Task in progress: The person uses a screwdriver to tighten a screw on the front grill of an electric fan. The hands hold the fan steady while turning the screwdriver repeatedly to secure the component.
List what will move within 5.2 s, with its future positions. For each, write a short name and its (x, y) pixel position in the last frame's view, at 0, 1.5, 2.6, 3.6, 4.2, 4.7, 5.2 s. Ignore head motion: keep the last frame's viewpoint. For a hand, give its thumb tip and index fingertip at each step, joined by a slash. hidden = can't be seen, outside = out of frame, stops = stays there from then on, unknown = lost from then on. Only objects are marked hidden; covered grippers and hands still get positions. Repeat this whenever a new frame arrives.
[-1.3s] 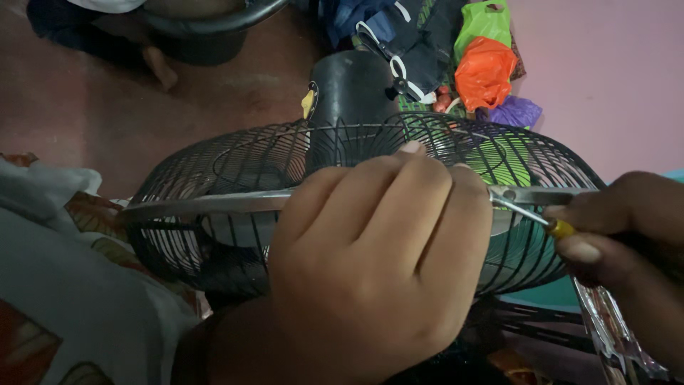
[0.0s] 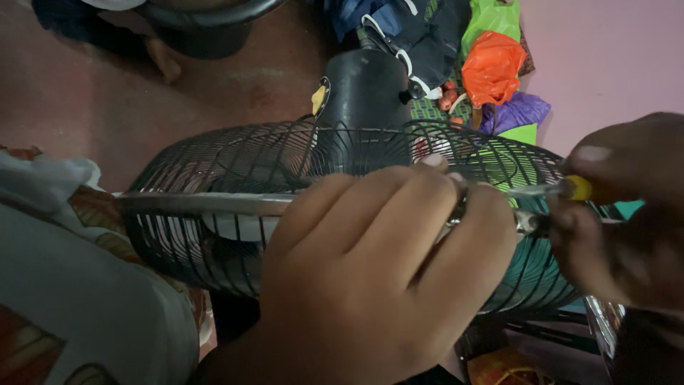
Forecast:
yellow-handled screwdriver: (575, 188) (595, 170) hidden (638, 218) (647, 226) (607, 222) (595, 228)
black electric fan with wire grill: (353, 203) (383, 208) (384, 210) (379, 211) (368, 210) (364, 206) (366, 214)
left hand: (477, 227)/(477, 207) (480, 208)/(476, 183) (509, 227)/(527, 198) (508, 245)/(553, 220) (524, 241)/(574, 218) (513, 242)/(566, 210) (510, 236)/(573, 214)
right hand: (549, 196)/(565, 163) (581, 184)/(598, 143) (557, 205)/(547, 195) (576, 263)/(572, 199) (588, 276)/(609, 219) (646, 221)/(603, 220) (605, 291)/(597, 235)

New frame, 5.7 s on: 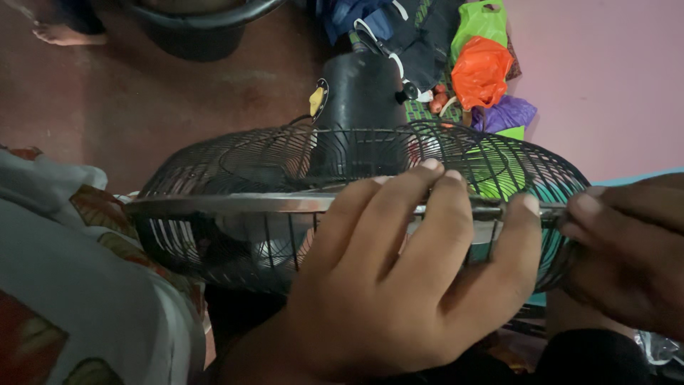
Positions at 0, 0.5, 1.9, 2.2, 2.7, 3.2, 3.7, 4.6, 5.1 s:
yellow-handled screwdriver: (561, 215) (596, 222) (626, 214) (627, 212) (591, 207) (588, 203) (592, 219) (584, 210) (595, 208)
black electric fan with wire grill: (358, 203) (354, 201) (344, 197) (350, 197) (359, 213) (367, 209) (368, 209) (371, 201) (370, 198)
left hand: (484, 220)/(521, 195) (503, 229)/(535, 196) (517, 199)/(521, 208) (529, 204)/(529, 200) (522, 194)/(533, 201) (518, 192)/(533, 202) (519, 198)/(526, 210) (500, 203)/(519, 208) (507, 210)/(519, 208)
right hand: (562, 247)/(588, 198) (560, 273)/(580, 234) (575, 253)/(585, 227) (583, 245)/(595, 224) (571, 211)/(610, 192) (645, 195)/(650, 169) (561, 207)/(594, 194) (589, 220)/(614, 200) (578, 203)/(614, 185)

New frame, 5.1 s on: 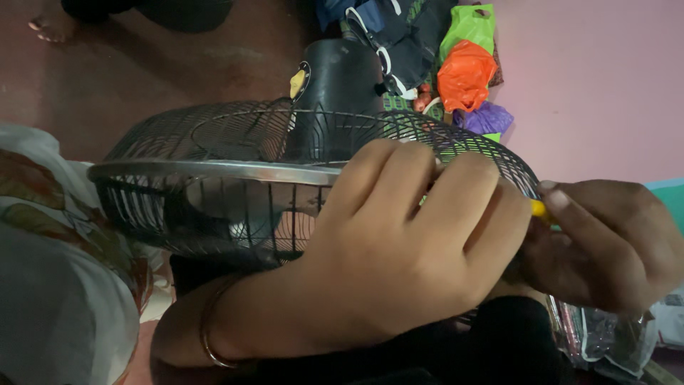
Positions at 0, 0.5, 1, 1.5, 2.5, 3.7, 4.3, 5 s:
yellow-handled screwdriver: (539, 209) (550, 211) (566, 205) (561, 212) (558, 208) (535, 216) (542, 201) (550, 185)
black electric fan with wire grill: (318, 175) (316, 177) (338, 172) (330, 171) (315, 175) (322, 191) (323, 183) (328, 180)
left hand: (448, 198)/(460, 197) (449, 193)/(461, 199) (440, 196)/(461, 188) (450, 204)/(474, 188) (457, 190)/(463, 202) (493, 212)/(514, 196) (495, 195)/(505, 199) (515, 206)/(502, 188)
right hand: (525, 204)/(556, 188) (545, 212)/(565, 191) (513, 248)/(548, 218) (543, 234)/(591, 199) (530, 220)/(611, 234) (505, 210)/(549, 207) (520, 224)/(552, 207) (562, 178)/(570, 169)

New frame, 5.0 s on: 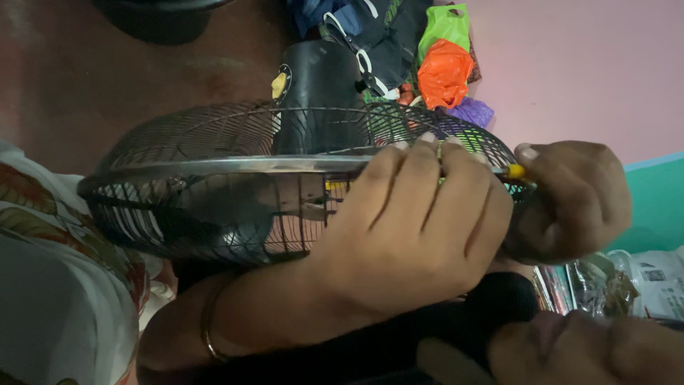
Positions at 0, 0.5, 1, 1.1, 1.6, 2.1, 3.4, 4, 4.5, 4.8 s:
yellow-handled screwdriver: (516, 171) (516, 163) (515, 175) (517, 176) (516, 173) (522, 174) (524, 183) (529, 179) stops
left hand: (471, 183)/(460, 168) (467, 177)/(461, 162) (462, 179)/(466, 159) (461, 183)/(471, 162) (471, 196)/(469, 167) (468, 177)/(454, 138) (460, 178)/(458, 146) (453, 171)/(457, 137) (456, 171)/(455, 138) (459, 176)/(458, 137)
right hand: (527, 165)/(532, 155) (507, 164)/(528, 142) (495, 169)/(521, 150) (500, 172)/(525, 153) (510, 175)/(530, 151) (512, 171)/(531, 149) (495, 206)/(552, 187) (484, 221)/(555, 196) (536, 231)/(556, 186) (505, 246)/(537, 217)

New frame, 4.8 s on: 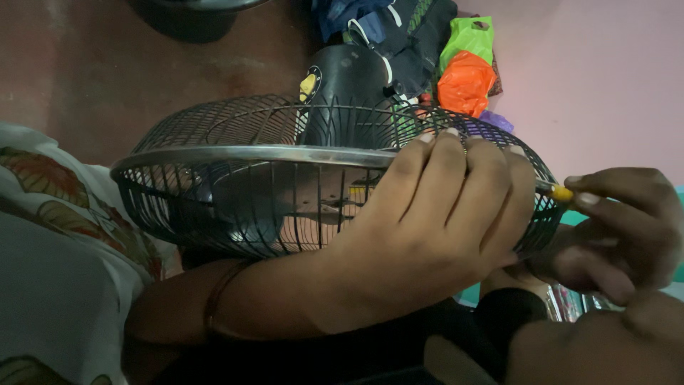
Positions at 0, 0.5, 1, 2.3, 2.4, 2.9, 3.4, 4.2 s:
yellow-handled screwdriver: (562, 194) (562, 191) (563, 193) (569, 199) (576, 208) (578, 217) (578, 219) (576, 223)
left hand: (497, 190)/(498, 149) (504, 196)/(510, 154) (532, 233)/(535, 222) (513, 216)/(490, 197) (516, 222)/(486, 203) (497, 203)/(492, 199) (480, 198)/(483, 167) (484, 198)/(484, 161)
right hand: (533, 263)/(569, 235) (585, 285)/(593, 196) (531, 229)/(592, 196) (551, 249)/(601, 182) (571, 245)/(583, 199) (562, 277)/(604, 220) (574, 253)/(594, 204) (603, 224)/(564, 221)

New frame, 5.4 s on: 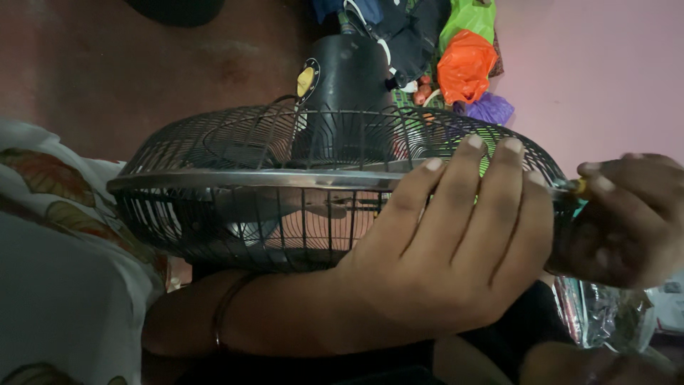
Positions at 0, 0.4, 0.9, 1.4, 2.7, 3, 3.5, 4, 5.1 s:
yellow-handled screwdriver: (579, 187) (581, 199) (570, 195) (569, 188) (572, 195) (572, 193) (563, 198) (539, 206) (523, 173)
black electric fan with wire grill: (339, 182) (338, 182) (334, 181) (333, 179) (333, 180) (335, 179) (342, 176) (348, 181) (373, 174)
left hand: (508, 208)/(512, 174) (507, 210)/(507, 181) (503, 208)/(504, 177) (500, 210)/(505, 174) (496, 208)/(495, 165) (493, 202)/(493, 167) (480, 194)/(486, 163) (490, 201)/(492, 165) (562, 243)/(501, 175)
right hand: (592, 205)/(596, 189) (562, 196)/(594, 173) (566, 183)/(588, 162) (563, 179)/(581, 167) (572, 191)/(591, 191) (557, 199)/(574, 198) (565, 216)/(581, 198) (561, 205)/(566, 186) (556, 198)/(548, 188)

